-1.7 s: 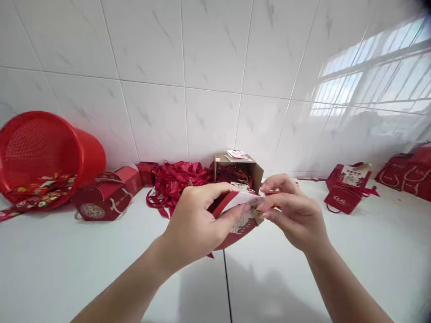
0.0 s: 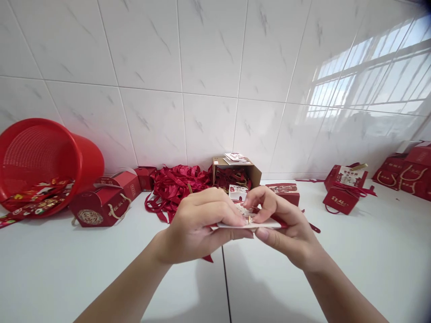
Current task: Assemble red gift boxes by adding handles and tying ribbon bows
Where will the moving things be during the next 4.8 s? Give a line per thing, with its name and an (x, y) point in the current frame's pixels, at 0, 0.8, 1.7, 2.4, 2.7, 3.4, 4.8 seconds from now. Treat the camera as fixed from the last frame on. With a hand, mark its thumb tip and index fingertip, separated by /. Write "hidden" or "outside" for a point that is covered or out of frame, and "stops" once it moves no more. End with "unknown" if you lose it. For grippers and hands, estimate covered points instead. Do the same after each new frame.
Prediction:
red gift box with wedding card: (241, 224) (213, 200) (242, 214) (234, 215) (234, 217) (234, 220) (240, 219)
gold handle strap: (245, 213) (235, 195) (298, 230) (288, 234) (285, 236) (281, 235) (271, 235)
left hand: (253, 232)/(248, 236) (213, 177)/(201, 186) (254, 225)/(248, 227) (252, 227)/(243, 228) (255, 228)/(246, 229) (254, 225)/(246, 226) (247, 222)/(251, 225)
right hand: (255, 233)/(257, 228) (246, 213)/(251, 212) (323, 199)/(337, 186) (262, 218)/(253, 211) (259, 221)/(251, 213) (260, 222)/(250, 215) (254, 216)/(243, 217)

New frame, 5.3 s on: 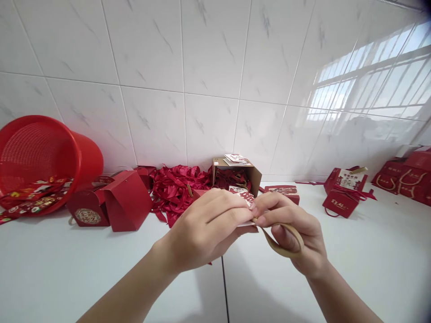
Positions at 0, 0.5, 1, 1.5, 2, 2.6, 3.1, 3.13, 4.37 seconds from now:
red gift box with wedding card: (242, 211) (238, 206) (239, 212) (235, 208) (238, 212) (240, 212) (238, 226) (238, 227) (230, 231)
gold handle strap: (286, 244) (278, 251) (282, 256) (283, 239) (285, 243) (285, 245) (271, 201) (271, 201) (247, 194)
left hand: (253, 225)/(259, 222) (252, 228)/(251, 223) (261, 236)/(260, 225) (253, 229)/(255, 230) (257, 226)/(256, 225) (252, 228)/(253, 228) (250, 212)/(248, 213) (250, 213)/(248, 214) (246, 202)/(248, 198)
right hand: (271, 228)/(257, 230) (269, 239)/(263, 219) (263, 239)/(262, 228) (249, 239)/(252, 214) (251, 236)/(261, 225) (252, 236)/(261, 228) (257, 215)/(252, 213) (258, 214)/(253, 214) (249, 217)/(248, 201)

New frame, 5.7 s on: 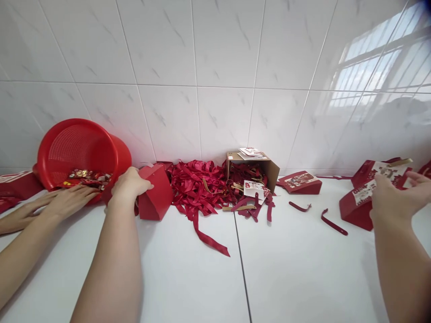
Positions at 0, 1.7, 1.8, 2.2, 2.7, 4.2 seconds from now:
plain red gift box: (155, 191) hidden (184, 183) (212, 200) (239, 214) (250, 216)
folded wedding couple card: (253, 189) (253, 188) (252, 186) (265, 157) (247, 193) (252, 199)
right hand: (372, 177)/(412, 167) (263, 179)/(262, 180) (261, 175)/(260, 176) (272, 175)/(272, 151) (259, 176)/(261, 178) (262, 181)/(269, 180)

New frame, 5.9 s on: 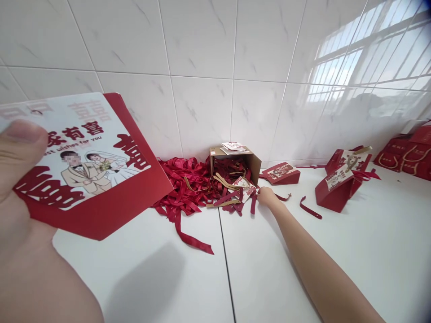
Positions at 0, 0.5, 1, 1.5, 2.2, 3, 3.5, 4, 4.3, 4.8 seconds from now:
plain red gift box: hidden hidden hidden (217, 242) (218, 260) (234, 282) (214, 252) (211, 219) (217, 216) (228, 211)
folded wedding couple card: hidden hidden hidden (224, 234) (226, 250) (238, 275) (222, 241) (218, 206) (221, 208) (228, 206)
dark red handle strap: (253, 204) (253, 205) (264, 168) (238, 176) (239, 197) hidden hidden hidden hidden hidden

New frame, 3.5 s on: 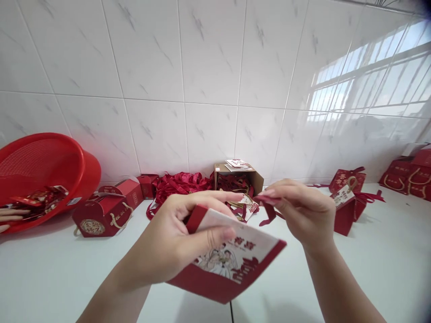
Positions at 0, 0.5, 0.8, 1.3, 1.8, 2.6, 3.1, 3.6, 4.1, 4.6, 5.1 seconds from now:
plain red gift box: (226, 257) (223, 229) (228, 227) (237, 223) (239, 218) (216, 218) (242, 231) (233, 223) (230, 224) (230, 227) (232, 230)
folded wedding couple card: (232, 249) (228, 218) (231, 220) (237, 218) (241, 214) (219, 208) (244, 230) (238, 220) (235, 220) (233, 225) (235, 225)
dark red handle strap: (267, 206) (249, 220) (248, 221) (253, 221) (249, 209) (244, 192) (303, 204) (280, 235) (279, 234) (276, 230) (271, 230)
left hand: (234, 231)/(237, 227) (233, 209)/(233, 203) (238, 216)/(246, 209) (244, 221)/(251, 209) (245, 227)/(247, 224) (216, 195)/(209, 198) (251, 234)/(252, 229) (255, 237)/(259, 241) (249, 235)/(251, 234) (249, 236)/(250, 235) (246, 239)/(255, 242)
right hand: (271, 199)/(270, 196) (256, 215)/(250, 217) (253, 216)/(246, 216) (251, 211)/(265, 199) (259, 222)/(268, 213) (270, 201)/(273, 199) (324, 196)/(362, 192) (266, 222)/(263, 215) (261, 226)/(251, 222) (262, 225)/(245, 221) (259, 223)/(243, 231)

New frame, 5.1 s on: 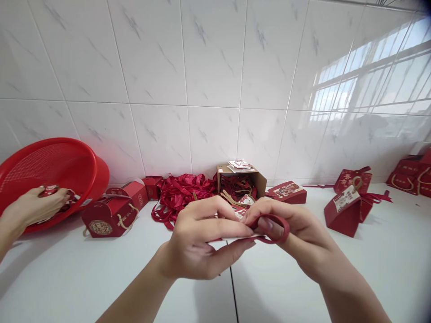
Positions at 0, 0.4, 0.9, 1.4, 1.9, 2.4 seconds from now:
plain red gift box: (236, 229) (241, 239) (225, 219) (221, 219) (228, 221) (229, 229)
folded wedding couple card: (239, 224) (239, 239) (236, 217) (232, 219) (238, 220) (236, 227)
dark red handle strap: (275, 230) (278, 230) (287, 249) (287, 257) (285, 250) (287, 270)
left hand: (250, 237)/(258, 240) (251, 239)/(246, 228) (247, 238)/(248, 235) (249, 244)/(247, 242) (248, 236)/(250, 236) (252, 244)/(259, 235)
right hand: (262, 221)/(247, 230) (264, 223)/(250, 235) (273, 242)/(255, 244) (271, 248)/(257, 243) (260, 252)/(255, 241) (264, 253)/(257, 259)

